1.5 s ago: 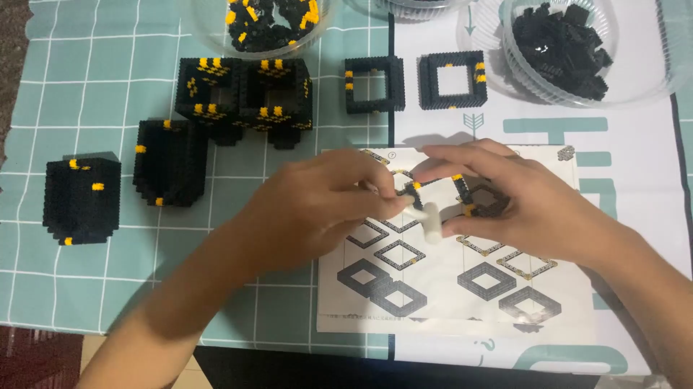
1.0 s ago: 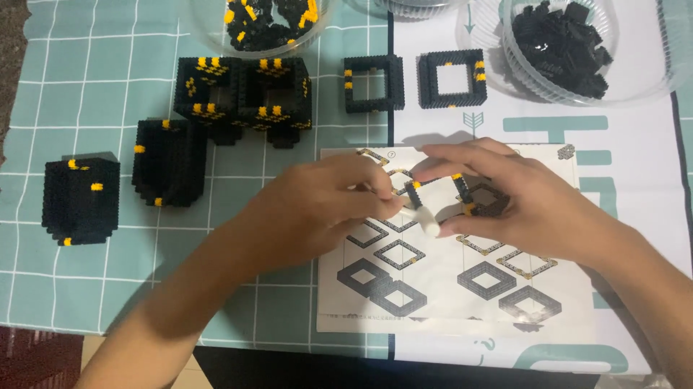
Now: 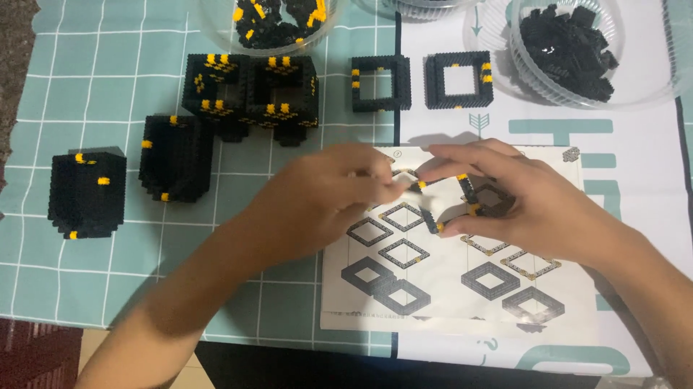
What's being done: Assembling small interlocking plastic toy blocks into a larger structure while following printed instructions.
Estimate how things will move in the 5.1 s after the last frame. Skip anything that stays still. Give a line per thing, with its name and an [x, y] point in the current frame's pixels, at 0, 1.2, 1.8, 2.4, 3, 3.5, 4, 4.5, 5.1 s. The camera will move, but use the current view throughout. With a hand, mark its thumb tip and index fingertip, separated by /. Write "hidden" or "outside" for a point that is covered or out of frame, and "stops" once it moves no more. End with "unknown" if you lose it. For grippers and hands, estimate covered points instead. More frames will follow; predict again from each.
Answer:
small white plastic mallet: [424, 199] [427, 166] [429, 166] [431, 164] [419, 129] [389, 142] [382, 235] stops
thin black and yellow square block frame: [447, 201] [445, 198] [433, 205] [431, 206] [434, 182] [476, 147] [441, 180] [426, 188] [436, 176]
left hand: [385, 193]/[396, 192] [382, 171]/[403, 167] [384, 169]/[405, 163] [392, 177]/[407, 162] [377, 145]/[377, 132] [347, 156]/[358, 149] [369, 221]/[375, 162] [395, 212]/[412, 130] [409, 227]/[407, 125]
right hand: [448, 233]/[425, 148] [449, 233]/[434, 128] [444, 240]/[457, 102] [434, 254]/[461, 113] [438, 226]/[475, 100] [476, 199]/[549, 80] [448, 224]/[473, 129] [439, 235]/[485, 132] [450, 225]/[508, 112]

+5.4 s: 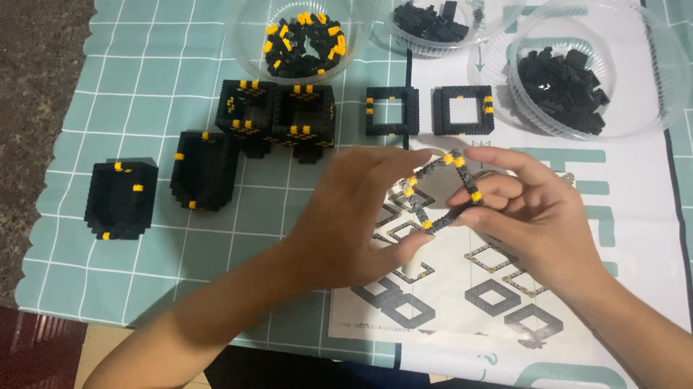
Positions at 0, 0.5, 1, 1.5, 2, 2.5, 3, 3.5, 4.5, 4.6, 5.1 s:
thin black and yellow square block frame: [440, 191] [457, 183] [403, 161] [349, 86] [290, 36] [343, 79] [379, 115] [379, 131] stops
thick black square block frame: [391, 111] [391, 111] [391, 111] [391, 111] [338, 119] [343, 123] stops
thick black square block frame with yellow tabs: [462, 110] [462, 110] [462, 110] [423, 112] [430, 105] [438, 112] [514, 133] stops
black block cube with yellow pattern: [303, 116] [303, 116] [303, 116] [303, 116] [263, 115] [256, 118] stops
black hollow block shell with yellow dots: [204, 170] [204, 170] [204, 170] [204, 170] [204, 170] [180, 184] [181, 179] stops
left hand: [428, 236]/[423, 162] [434, 256]/[422, 144] [387, 199]/[386, 121] [340, 137]/[289, 39] [294, 97]/[227, 27] [334, 126]/[305, 59] [363, 147]/[360, 80] [356, 148]/[378, 99] [350, 153]/[368, 94] stops
right hand: [463, 217]/[465, 157] [461, 218]/[451, 202] [457, 200]/[461, 167] [404, 138]/[411, 89] [343, 149]/[346, 92] [417, 149]/[428, 83] [496, 149]/[487, 98] stops

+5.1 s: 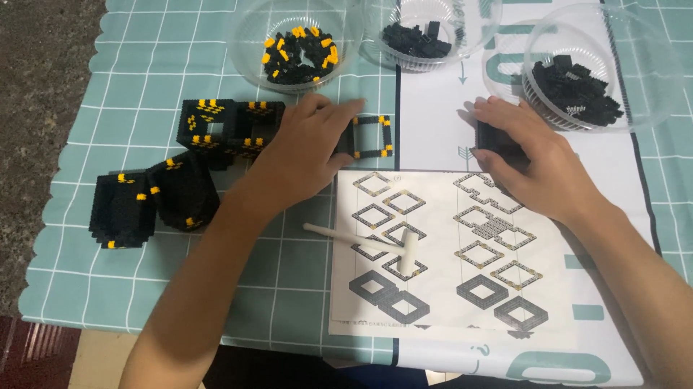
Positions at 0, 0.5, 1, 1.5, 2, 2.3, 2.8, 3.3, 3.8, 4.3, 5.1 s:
small black block strip: hidden hidden hidden hidden hidden hidden outside outside outside [458, 169] [447, 197]
small black block piece: hidden hidden hidden hidden hidden hidden hidden hidden [642, 5] [417, 136] [439, 174]
left hand: [348, 160]/[362, 106] [369, 137]/[378, 101] [442, 217]/[466, 206] [617, 65]/[619, 62] [602, 75]/[623, 56] [604, 74]/[618, 68] outside [618, 90]/[636, 82] [633, 15]/[667, 28] [419, 150]/[425, 126] [440, 187]/[448, 161]
right hand: [481, 155]/[473, 111] [482, 156]/[467, 113] [669, 55]/[669, 50] [666, 75]/[664, 62] [678, 71]/[671, 59] [655, 78]/[651, 72] [689, 47]/outside outside outside [451, 186]/[453, 190] [445, 213]/[439, 203]

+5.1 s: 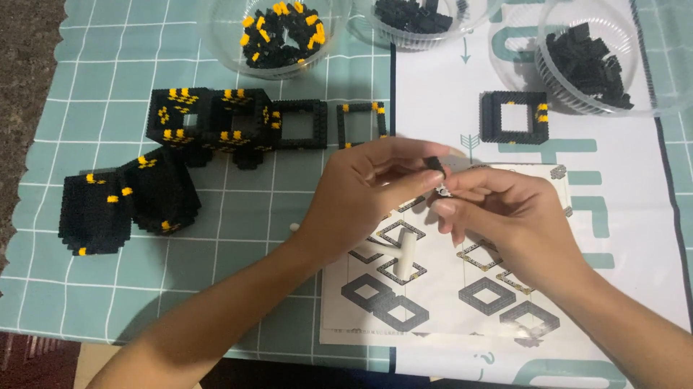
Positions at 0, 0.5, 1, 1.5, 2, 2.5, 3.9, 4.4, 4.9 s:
small white plastic mallet: [392, 252] [392, 252] [392, 252] [392, 252] [392, 252] [392, 252] [422, 195] [434, 204] [430, 205]
small black block strip: [443, 190] [450, 186] [450, 188] [450, 188] [449, 188] [443, 181] [426, 212] [422, 212] [419, 212]
left hand: [434, 181]/[443, 151] [436, 177]/[440, 155] [437, 182]/[439, 166] [437, 183]/[441, 168] [436, 185]/[439, 168] [439, 186]/[437, 165] [385, 197]/[379, 204] [402, 200]/[416, 203] [399, 195]/[420, 197]
right hand: [441, 209]/[434, 197] [454, 203]/[449, 196] [456, 206]/[451, 196] [453, 204]/[450, 197] [454, 205]/[449, 197] [451, 195]/[437, 193] [449, 215]/[448, 195] stops

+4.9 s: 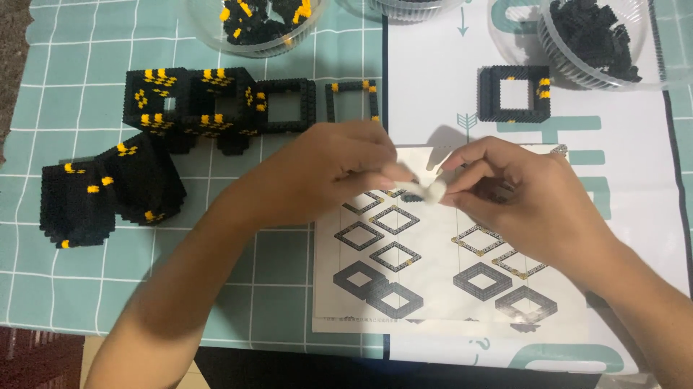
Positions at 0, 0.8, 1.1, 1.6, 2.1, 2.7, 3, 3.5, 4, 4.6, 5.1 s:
small white plastic mallet: [424, 190] [424, 188] [417, 189] [423, 191] [436, 197] [422, 194] [424, 195] [423, 189] [394, 148] [359, 222] [363, 219]
small black block strip: [414, 198] [414, 198] [413, 199] [412, 199] [414, 198] [409, 199] [410, 199] [413, 198] [430, 190] [435, 186] [447, 192]
left hand: [391, 181]/[413, 182] [391, 171]/[417, 173] [372, 166]/[397, 171] [379, 169]/[410, 174] [404, 184]/[427, 185] [380, 170]/[401, 184] [392, 176]/[418, 178] [380, 168]/[412, 174] [365, 147]/[379, 136] [339, 223]/[340, 214] [355, 215]/[360, 200]
right hand: [448, 201]/[448, 179] [453, 200]/[447, 178] [447, 201]/[446, 178] [448, 202]/[446, 181] [454, 197]/[445, 176] [446, 203]/[447, 180] [450, 201]/[448, 180] [448, 201]/[447, 183] [444, 218]/[439, 177] [444, 205]/[448, 178] [437, 203]/[444, 167]

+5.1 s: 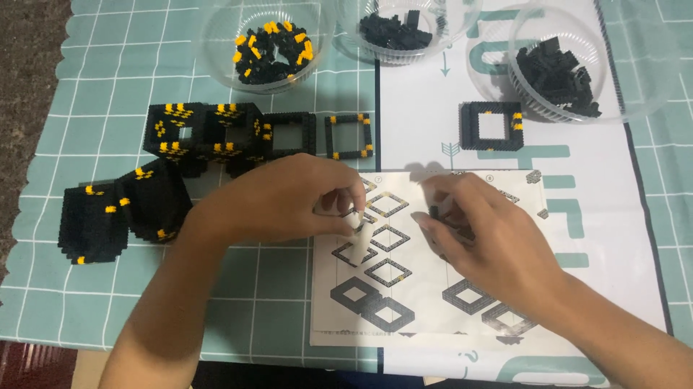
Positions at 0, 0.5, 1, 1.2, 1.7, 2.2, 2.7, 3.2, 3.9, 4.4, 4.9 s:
small black block strip: [434, 213] [432, 218] hidden hidden hidden hidden hidden [356, 47] [344, 73] [358, 54] [425, 149]
small black and yellow block piece: hidden hidden hidden hidden hidden hidden hidden hidden [302, 46] [280, 33] hidden
left hand: [351, 234]/[356, 220] [357, 228]/[361, 219] [363, 242]/[369, 233] [358, 234]/[363, 230] [261, 6]/[289, 14] [255, 25]/[295, 30] [270, 36]/[301, 34] [267, 30]/[276, 17] [295, 55]/[302, 42] [278, 39]/[266, 5] [372, 145]/[378, 127]
right hand: [425, 222]/[431, 190] [420, 228]/[423, 200] [422, 224]/[422, 202] [421, 226]/[425, 212] [424, 223]/[426, 209] [416, 217]/[439, 189] [421, 212]/[424, 193] [357, 67]/[349, 40] [344, 90]/[347, 53] [364, 71]/[355, 41] [423, 164]/[426, 150]

